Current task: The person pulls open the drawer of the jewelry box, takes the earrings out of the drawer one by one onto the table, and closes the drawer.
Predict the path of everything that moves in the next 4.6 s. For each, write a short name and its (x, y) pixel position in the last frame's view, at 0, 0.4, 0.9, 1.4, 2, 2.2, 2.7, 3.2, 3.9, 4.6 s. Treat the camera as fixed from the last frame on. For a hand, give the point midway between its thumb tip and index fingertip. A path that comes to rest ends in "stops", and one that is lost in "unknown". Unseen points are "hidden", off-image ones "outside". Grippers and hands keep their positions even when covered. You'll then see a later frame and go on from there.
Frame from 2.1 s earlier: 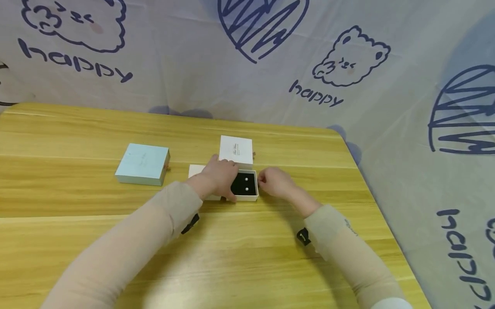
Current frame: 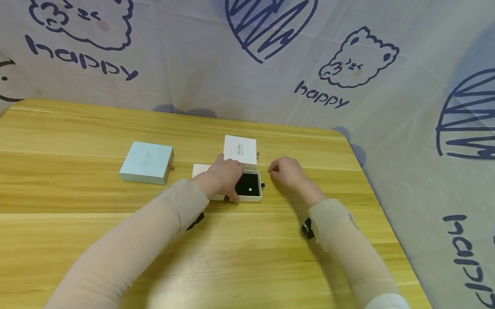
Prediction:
small pearl stud earring: (251, 190) (251, 190) (251, 190) (250, 189) (251, 188) (251, 187) (267, 172) (274, 175) (273, 178) hidden
right hand: (267, 170) (263, 166) (248, 189) (248, 189) (250, 187) (250, 186) (265, 172) (273, 174) (270, 176) (257, 172)

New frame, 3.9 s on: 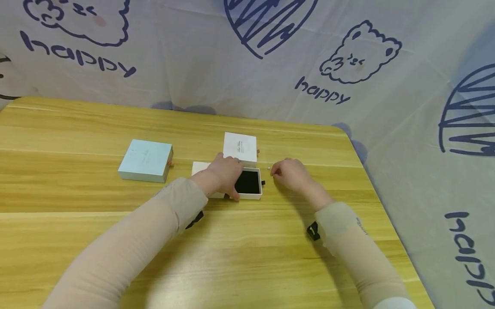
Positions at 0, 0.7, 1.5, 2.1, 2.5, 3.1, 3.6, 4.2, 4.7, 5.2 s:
white drawer with black lining: (247, 183) (247, 183) (245, 183) (246, 183) (246, 183) (239, 183) (238, 184) (234, 183) (232, 183) (230, 183)
left hand: (239, 184) (239, 183) (238, 181) (211, 179) (212, 180) stops
right hand: (270, 174) (257, 170) (250, 180) unknown

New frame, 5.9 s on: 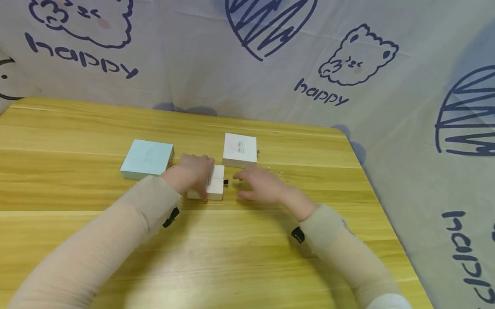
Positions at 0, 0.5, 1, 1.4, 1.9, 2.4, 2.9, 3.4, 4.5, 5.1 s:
cream jewelry box sleeve: (208, 182) (204, 161) (205, 152) stops
light blue jewelry box sleeve: (147, 160) (147, 160) (147, 160) (151, 161) (149, 176) (173, 187) (201, 189) (218, 187) stops
left hand: (208, 181) (204, 163) (204, 155) (182, 159) (168, 174) (192, 184) (217, 191) (231, 190) stops
right hand: (234, 184) (243, 186) (246, 187) (247, 187) (247, 187) (247, 187) (245, 187) (243, 186) (238, 186) (246, 187)

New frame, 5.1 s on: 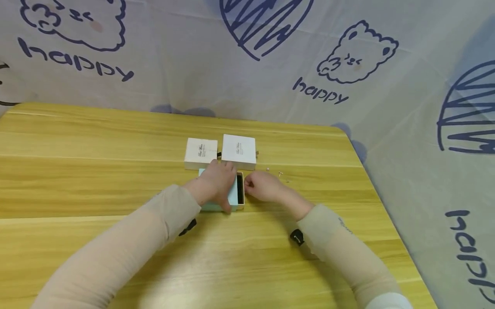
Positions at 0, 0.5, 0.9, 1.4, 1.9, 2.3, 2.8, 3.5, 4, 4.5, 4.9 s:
light blue jewelry box sleeve: (217, 190) (217, 189) (217, 189) (214, 188) (211, 188) (206, 188) (194, 187) stops
left hand: (231, 190) (231, 190) (244, 188) (241, 188) (238, 187) (235, 187) (224, 187) (237, 187) (236, 189) stops
right hand: (245, 189) (250, 189) (250, 189) (254, 189) (254, 189) (257, 189) (260, 188) (257, 180) (244, 184) stops

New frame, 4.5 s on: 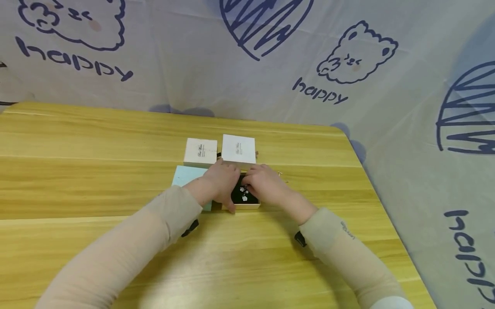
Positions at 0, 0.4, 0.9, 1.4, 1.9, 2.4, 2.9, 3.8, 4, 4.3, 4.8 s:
white flower drop earring: (243, 188) (243, 188) (242, 187) (242, 187) (241, 187) (241, 185) (259, 168) (272, 182) stops
right hand: (244, 185) (243, 185) (243, 185) (243, 185) (243, 185) (244, 181) (260, 167) (273, 179) stops

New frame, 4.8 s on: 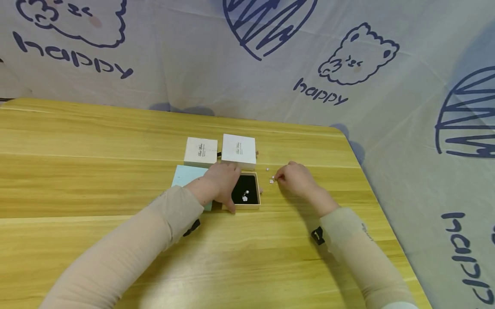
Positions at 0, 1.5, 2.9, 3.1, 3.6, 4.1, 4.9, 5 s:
white flower drop earring: (245, 197) (245, 197) (267, 181) (275, 182) (275, 189) (280, 188) stops
right hand: (275, 177) (246, 191) (266, 177) (274, 179) (274, 184) (276, 185) (277, 181) (273, 178)

